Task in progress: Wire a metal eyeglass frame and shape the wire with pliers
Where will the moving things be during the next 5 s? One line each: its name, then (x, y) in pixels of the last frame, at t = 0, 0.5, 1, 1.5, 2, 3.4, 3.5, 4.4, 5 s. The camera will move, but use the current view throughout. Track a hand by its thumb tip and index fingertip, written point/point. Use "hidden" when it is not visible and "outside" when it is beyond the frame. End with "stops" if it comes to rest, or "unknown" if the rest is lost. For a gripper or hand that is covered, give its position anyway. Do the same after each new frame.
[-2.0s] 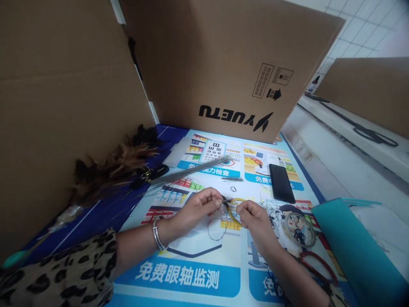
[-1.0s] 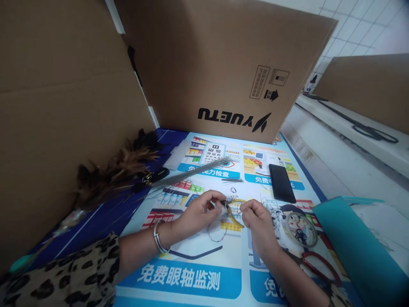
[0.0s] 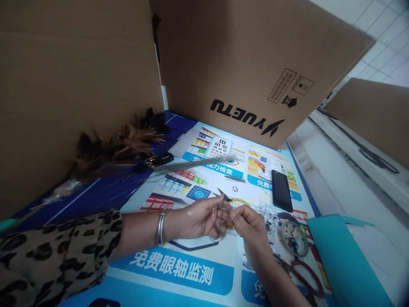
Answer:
thin silver wire frame piece: (220, 213) (217, 213) (227, 208) (230, 205) (230, 206) (226, 206) (225, 206) (229, 206) (230, 207)
left hand: (225, 195)/(230, 211) (225, 198)/(226, 210) (223, 196)/(223, 207) (225, 197)/(223, 205) (228, 201)/(222, 210) (224, 194)/(224, 197) (224, 194)/(224, 197) (225, 196)/(224, 200) (225, 197)/(224, 201)

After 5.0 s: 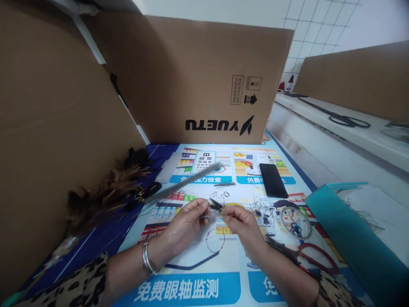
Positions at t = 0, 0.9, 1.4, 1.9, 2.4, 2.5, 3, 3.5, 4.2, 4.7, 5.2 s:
left hand: (207, 204)/(207, 208) (210, 208)/(210, 214) (210, 209)/(211, 214) (210, 209)/(210, 216) (210, 209)/(210, 217) (210, 209)/(210, 217) (210, 210)/(210, 219) (211, 211)/(211, 220) (213, 213)/(212, 221) (208, 207)/(209, 215) (206, 207)/(207, 212)
right hand: (227, 217)/(223, 216) (231, 213)/(231, 204) (231, 215)/(229, 205) (232, 215)/(230, 201) (233, 214)/(231, 201) (233, 214)/(231, 202) (231, 214)/(230, 202) (232, 215)/(230, 202) (231, 215)/(230, 201) (233, 211)/(232, 204) (227, 210)/(227, 215)

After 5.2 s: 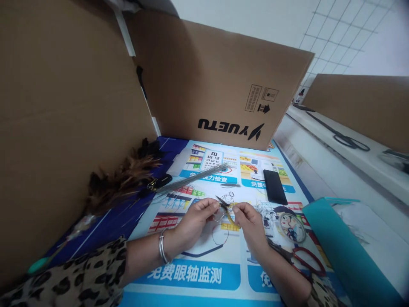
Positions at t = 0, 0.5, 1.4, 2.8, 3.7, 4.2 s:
left hand: (219, 204)/(219, 209) (215, 202)/(216, 206) (216, 202)/(220, 211) (222, 213)/(220, 215) stops
right hand: (236, 209)/(235, 214) (231, 204)/(233, 210) (237, 201)/(238, 206) (239, 201)/(240, 205) (235, 205)/(236, 208) (236, 204)/(236, 207)

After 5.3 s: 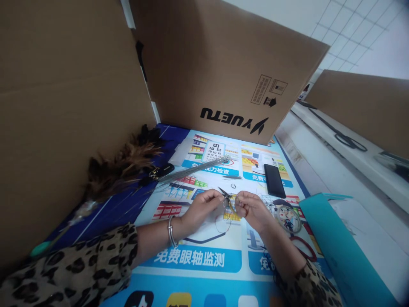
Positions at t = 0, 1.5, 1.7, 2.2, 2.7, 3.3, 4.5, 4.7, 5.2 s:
left hand: (223, 197)/(223, 203) (220, 195)/(219, 198) (218, 193)/(217, 196) (219, 194)/(217, 197) (219, 193)/(217, 197) (218, 193)/(216, 198) (221, 195)/(219, 198) (219, 194)/(218, 197) (217, 192)/(215, 197)
right hand: (240, 199)/(242, 202) (242, 194)/(241, 199) (238, 196)/(238, 202) (233, 200)/(234, 205) unknown

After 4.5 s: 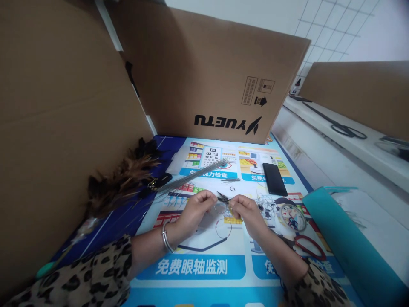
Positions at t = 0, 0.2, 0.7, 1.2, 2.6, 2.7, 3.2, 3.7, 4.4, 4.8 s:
thin silver wire frame piece: (222, 205) (221, 205) (219, 204) (221, 204) (222, 204) (222, 204) (219, 196) (222, 200) (222, 201) (218, 195)
left hand: (217, 199)/(216, 203) (215, 198)/(214, 202) (213, 196)/(211, 202) (215, 198)/(214, 204) (215, 198)/(215, 204) (215, 197)/(215, 203) (213, 195)/(213, 198) (216, 197)/(216, 202) (215, 198)/(215, 204) (211, 192)/(212, 197)
right hand: (233, 203)/(233, 208) (235, 200)/(234, 205) (234, 202)/(233, 205) (232, 203)/(232, 207) (235, 200)/(235, 207) (235, 199)/(235, 206) (231, 203)/(231, 202) (231, 203)/(231, 207) (240, 196)/(239, 201) (257, 197)/(257, 203)

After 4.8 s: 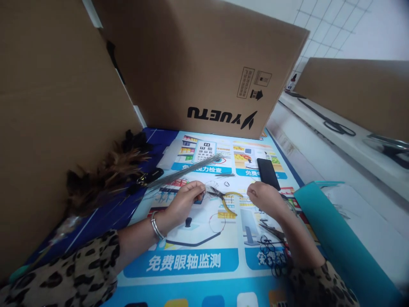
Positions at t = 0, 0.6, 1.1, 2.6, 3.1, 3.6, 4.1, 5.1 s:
thin silver wire frame piece: (212, 190) (213, 190) (213, 191) (215, 194) (214, 194) (213, 188) (232, 195) (253, 187)
left hand: (204, 187)/(206, 192) (204, 188)/(205, 193) (205, 189)/(206, 194) (209, 193)/(208, 198) (207, 190)/(207, 195) (206, 186)/(206, 192) (224, 193)/(222, 199) (243, 187)/(244, 191)
right hand: (251, 192)/(251, 197) (241, 198)/(242, 201) (236, 196)/(239, 197) (237, 199)/(236, 198) (236, 202)/(235, 201) (233, 196)/(232, 201) (245, 198)/(246, 202) (275, 183)/(275, 189)

